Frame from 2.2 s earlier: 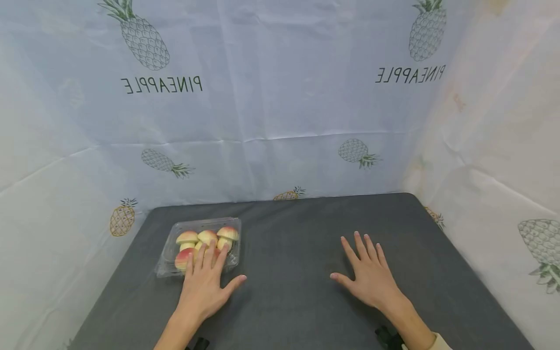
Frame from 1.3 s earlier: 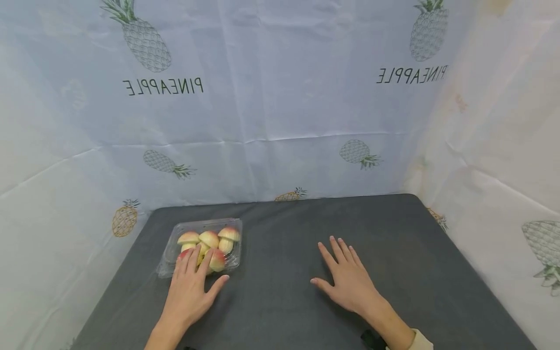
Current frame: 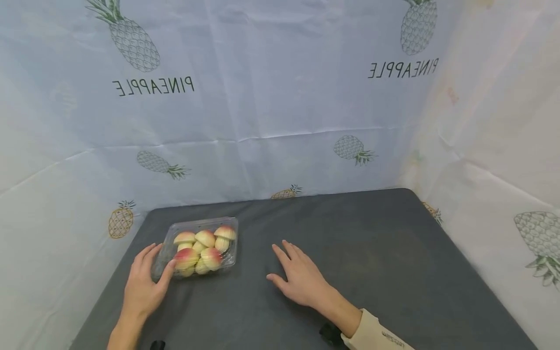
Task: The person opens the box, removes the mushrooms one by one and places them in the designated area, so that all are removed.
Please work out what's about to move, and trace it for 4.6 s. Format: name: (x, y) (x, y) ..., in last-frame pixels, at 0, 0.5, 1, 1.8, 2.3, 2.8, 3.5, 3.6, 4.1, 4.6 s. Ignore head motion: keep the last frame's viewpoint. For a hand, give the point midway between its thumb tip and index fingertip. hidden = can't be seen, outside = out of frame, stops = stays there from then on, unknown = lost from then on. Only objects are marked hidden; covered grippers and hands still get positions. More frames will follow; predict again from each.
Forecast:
clear plastic clamshell box: (199, 247) (199, 247) (199, 247) (200, 246) (203, 247) (210, 247) (223, 246) (227, 246) (237, 244) (251, 241)
red-capped toy mushroom: (185, 262) (185, 262) (185, 262) (187, 261) (190, 261) (198, 261) (210, 260) (213, 260) (224, 258) (239, 253)
left hand: (163, 257) (163, 254) (161, 255) (165, 251) (170, 252) (177, 252) (191, 251) (194, 251) (206, 249) (222, 244)
right hand: (269, 263) (252, 257) (240, 252) (225, 249) (227, 249) unknown

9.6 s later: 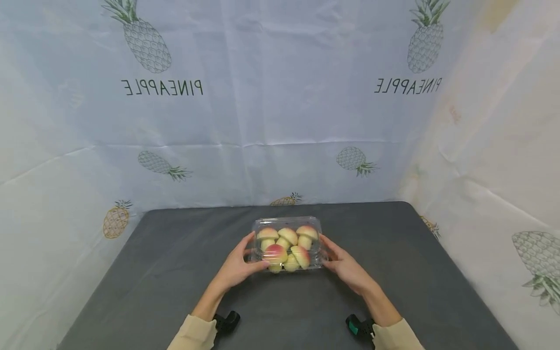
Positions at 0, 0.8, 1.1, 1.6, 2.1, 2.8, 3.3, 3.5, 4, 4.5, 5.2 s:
right hand: (323, 250) (324, 251) (325, 249) (322, 250) (322, 249) (323, 243) (323, 236) (323, 233) (326, 224) (327, 216) (326, 204)

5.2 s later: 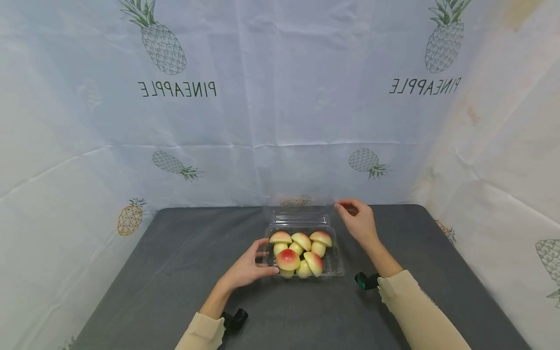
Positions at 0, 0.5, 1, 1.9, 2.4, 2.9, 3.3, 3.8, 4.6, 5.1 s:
right hand: (338, 207) (334, 203) (332, 206) (330, 221) (330, 224) (332, 227) (334, 229) (332, 230) (320, 243) (310, 255)

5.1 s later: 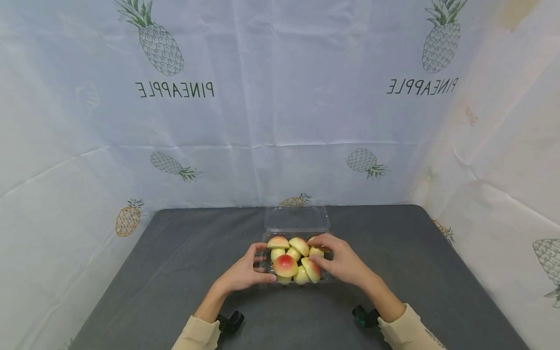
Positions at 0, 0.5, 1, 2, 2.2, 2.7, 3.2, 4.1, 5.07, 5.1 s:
red-capped toy mushroom: (285, 268) (285, 268) (285, 268) (284, 267) (285, 265) (293, 260) (304, 258) (326, 252) (345, 239) (345, 239)
right hand: (308, 255) (298, 262) (287, 268) (280, 269) (281, 267) (290, 260) (302, 258) (327, 249) (346, 235) (346, 235)

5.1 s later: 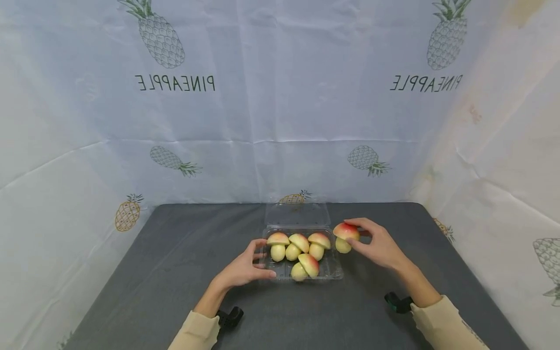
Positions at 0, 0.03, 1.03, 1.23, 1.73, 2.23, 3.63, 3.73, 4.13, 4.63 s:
right hand: (347, 233) (347, 232) (350, 231) (349, 230) (347, 228) (347, 229) (347, 236) (345, 237) (337, 240) (322, 246)

